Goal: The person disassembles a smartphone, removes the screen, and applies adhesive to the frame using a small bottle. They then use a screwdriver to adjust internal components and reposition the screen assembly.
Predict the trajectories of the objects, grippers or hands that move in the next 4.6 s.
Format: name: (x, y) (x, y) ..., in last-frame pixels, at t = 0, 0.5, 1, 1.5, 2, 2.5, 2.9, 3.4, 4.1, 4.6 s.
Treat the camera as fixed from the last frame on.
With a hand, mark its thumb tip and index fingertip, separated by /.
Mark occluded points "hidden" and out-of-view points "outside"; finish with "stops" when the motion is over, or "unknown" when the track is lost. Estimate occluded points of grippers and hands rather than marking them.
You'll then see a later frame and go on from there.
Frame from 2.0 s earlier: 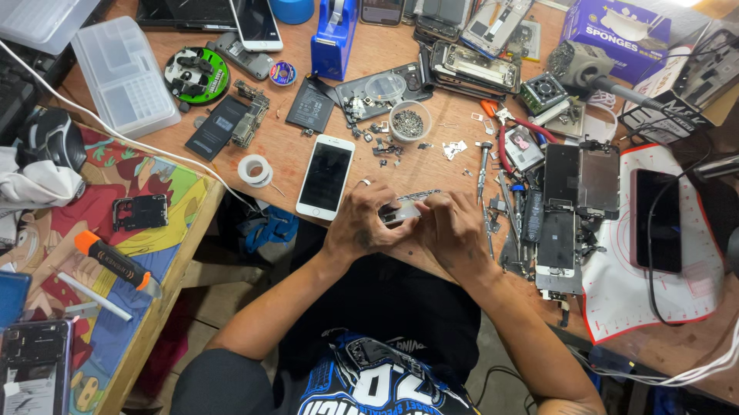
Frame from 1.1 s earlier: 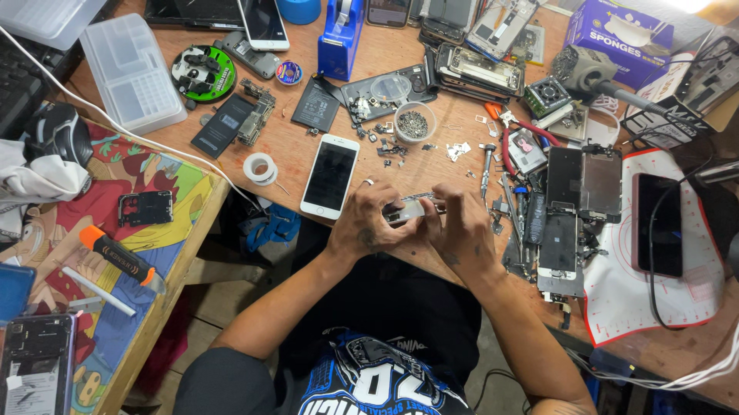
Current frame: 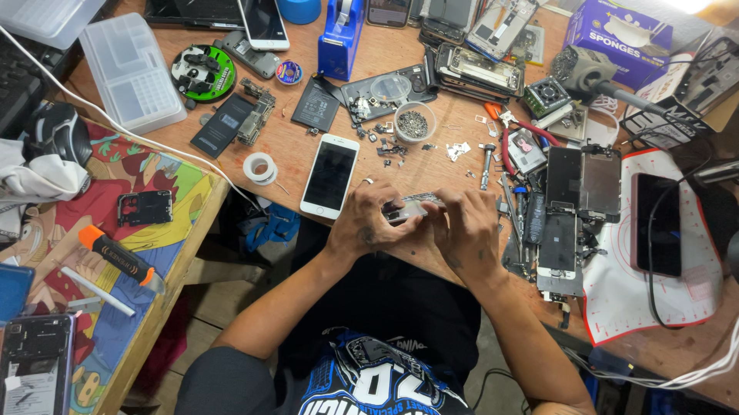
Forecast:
silver precision screwdriver with red cap: (435, 202) (438, 205) (441, 204) (448, 202) (452, 200) (461, 195) (477, 191) (482, 188) stops
left hand: (417, 219)/(397, 209) (417, 219)/(398, 208) (416, 218)/(400, 208) (417, 225)/(400, 209) (419, 235)/(402, 205) (414, 203)/(407, 188) (415, 162)/(414, 164) (420, 123)/(426, 110) (431, 198)/(420, 193) (426, 191)/(418, 190)
right hand: (423, 203)/(437, 191) (431, 210)/(436, 190) (422, 211)/(442, 184) (435, 203)/(453, 182) (435, 200)/(457, 178) (445, 196)/(472, 174) (461, 191)/(493, 170) (466, 187)/(495, 166) (477, 182)/(513, 162) (478, 182)/(504, 166)

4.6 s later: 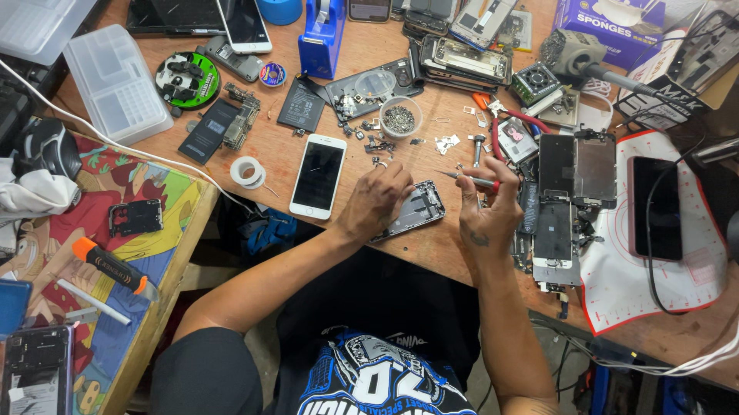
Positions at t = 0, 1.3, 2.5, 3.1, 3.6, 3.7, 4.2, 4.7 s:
opened silver smartphone housing: (408, 212) (404, 206) (400, 190) (419, 216) (420, 214) (421, 214) (420, 214) (419, 208)
silver precision screwdriver with red cap: (472, 180) (464, 186) (494, 184) (491, 190) (471, 220) (471, 221) (472, 221) (461, 220)
left hand: (414, 189)/(405, 188) (424, 240)/(403, 185) (409, 169)/(402, 173) (411, 240)/(415, 220) (411, 236)/(414, 216) stops
right hand: (464, 176)/(488, 160) (463, 184)/(479, 172) (495, 179)/(517, 169) (487, 190)/(514, 177) (460, 217)/(472, 211) (461, 217)/(473, 211) (460, 216)/(472, 211) (447, 217)/(460, 220)

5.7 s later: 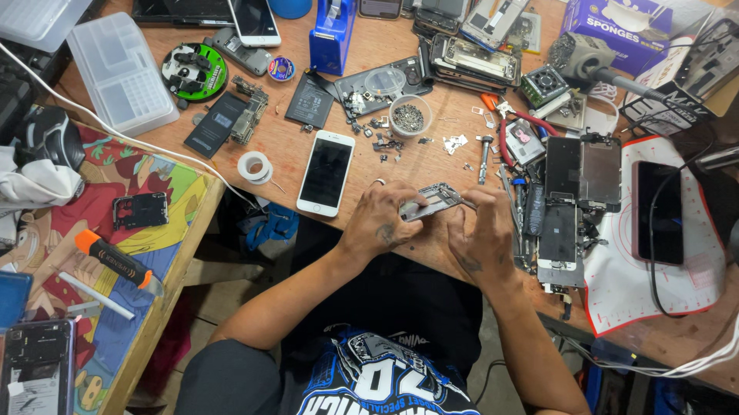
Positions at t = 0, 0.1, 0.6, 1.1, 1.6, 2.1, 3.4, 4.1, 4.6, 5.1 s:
opened silver smartphone housing: (425, 203) (425, 203) (424, 204) (425, 204) (420, 214) (420, 216) (417, 216) (421, 213) stops
silver precision screwdriver with red cap: (466, 202) (468, 200) (473, 201) (477, 200) (485, 193) (480, 192) stops
left hand: (416, 225)/(421, 203) (418, 225)/(421, 203) (415, 226)/(420, 206) (417, 225)/(421, 207) (421, 241)/(418, 216) (430, 192)/(425, 184) (423, 156)/(424, 158) (427, 191)/(418, 191) stops
right hand: (458, 209)/(468, 196) (449, 209)/(476, 193) (461, 198)/(473, 186) (464, 199)/(481, 184) (472, 193)/(498, 174) stops

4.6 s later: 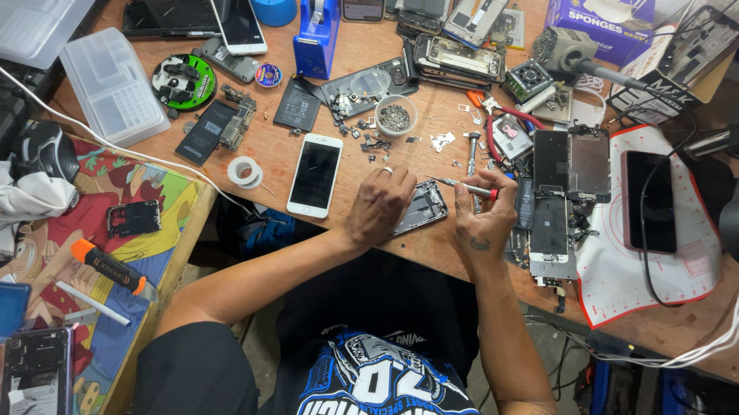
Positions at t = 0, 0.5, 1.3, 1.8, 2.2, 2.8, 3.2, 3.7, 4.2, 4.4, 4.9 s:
silver precision screwdriver with red cap: (468, 187) (468, 188) (456, 189) (450, 186) (450, 185) (448, 185) (444, 183) (442, 181) (442, 184) (446, 183) (447, 183)
right hand: (459, 185)/(482, 173) (459, 187)/(482, 172) (453, 189)/(462, 182) (447, 189)/(454, 185) (447, 188)/(454, 186) (448, 188)/(454, 186) (444, 188)/(448, 188) (440, 189)/(442, 180) (436, 191)/(437, 183) (438, 191)/(441, 180) (440, 188)/(445, 185)

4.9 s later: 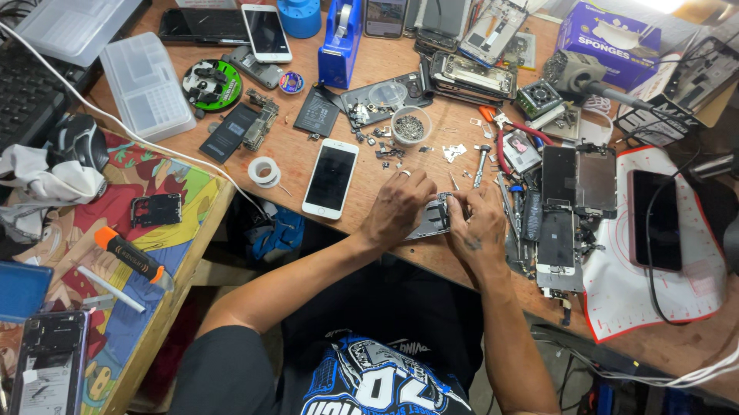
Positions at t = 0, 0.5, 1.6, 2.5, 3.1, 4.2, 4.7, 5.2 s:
opened silver smartphone housing: (424, 218) (435, 212) (412, 217) (239, 265) (123, 278) outside outside outside
silver precision screwdriver with red cap: (458, 195) (447, 188) (446, 183) (433, 182) stops
left hand: (435, 197)/(429, 196) (434, 199)/(432, 199) (427, 238)/(414, 201) (260, 299)/(209, 248) (144, 309)/(76, 279) outside outside outside
right hand: (451, 199)/(456, 197) (465, 194)/(465, 186) (448, 194)/(449, 189) (270, 216)/(271, 213) (146, 223)/(150, 215) outside outside outside

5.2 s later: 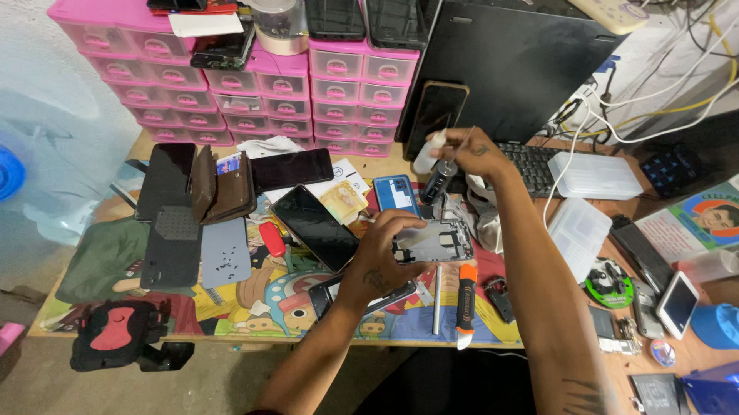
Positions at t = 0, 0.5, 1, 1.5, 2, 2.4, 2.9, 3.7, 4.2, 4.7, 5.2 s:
opened silver smartphone housing: (431, 241) (516, 313) outside outside outside outside outside outside outside outside outside
small translucent adhesive bottle: (428, 153) (582, 246) outside outside outside outside outside outside outside outside outside
left hand: (436, 271)/(422, 224) (515, 345)/(504, 292) outside outside outside outside outside outside outside outside outside
right hand: (433, 154)/(429, 141) (579, 234)/(581, 228) outside outside outside outside outside outside outside outside outside

